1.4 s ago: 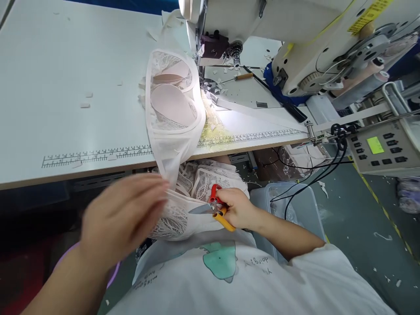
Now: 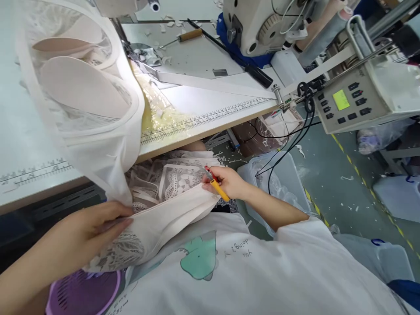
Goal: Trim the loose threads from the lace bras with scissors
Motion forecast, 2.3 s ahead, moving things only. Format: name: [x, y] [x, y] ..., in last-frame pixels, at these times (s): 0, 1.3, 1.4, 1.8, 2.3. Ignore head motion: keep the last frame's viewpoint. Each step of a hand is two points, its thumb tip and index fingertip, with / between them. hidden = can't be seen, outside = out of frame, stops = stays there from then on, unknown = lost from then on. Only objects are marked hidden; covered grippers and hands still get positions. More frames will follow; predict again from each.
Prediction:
red and yellow handled scissors: [214, 182] [210, 183] [210, 182] [205, 188] [204, 190]
white lace bra: [157, 226] [152, 219] [152, 218] [164, 219] [164, 219]
left hand: [136, 222]/[133, 216] [196, 192]/[197, 192] [195, 193]/[197, 196] [175, 192]/[174, 196] [171, 191]/[168, 195]
right hand: [203, 189]/[214, 186] [193, 195]/[211, 186] [194, 195]/[212, 185] [202, 213]/[215, 191] [200, 215]/[215, 196]

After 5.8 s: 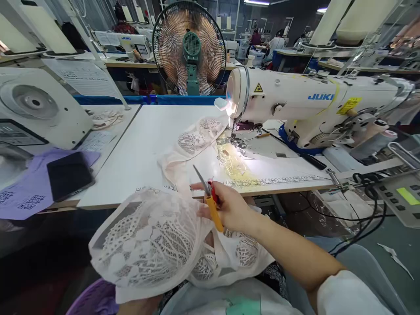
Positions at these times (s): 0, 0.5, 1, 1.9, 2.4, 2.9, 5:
red and yellow handled scissors: [211, 199] [173, 298] [220, 216] [195, 213] [192, 216] [233, 245] [257, 212]
white lace bra: [184, 245] [214, 247] [213, 256] [221, 248] [224, 245] [206, 248] [210, 254]
right hand: [196, 217]/[211, 204] [196, 301]/[197, 290] [233, 225]/[241, 219] [214, 224]/[218, 217] [212, 224]/[216, 216] [233, 276]/[247, 255] [242, 225]/[239, 224]

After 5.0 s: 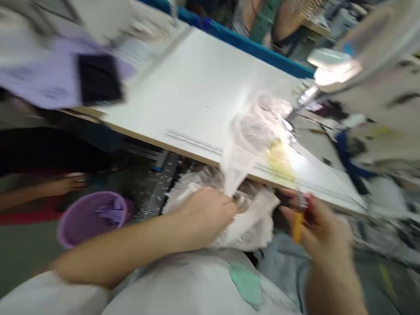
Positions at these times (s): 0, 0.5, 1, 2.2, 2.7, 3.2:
red and yellow handled scissors: [301, 208] [249, 208] [256, 206] hidden [256, 206] [258, 205]
white lace bra: [233, 223] [229, 220] [217, 212] [200, 202] [217, 208] [227, 205]
left hand: [233, 220]/[227, 224] [228, 204]/[223, 209] [205, 182]/[206, 174] [214, 207]/[204, 195] [205, 178]/[204, 175] unknown
right hand: [275, 212]/[269, 210] [251, 218]/[257, 216] [249, 213]/[259, 215] unknown

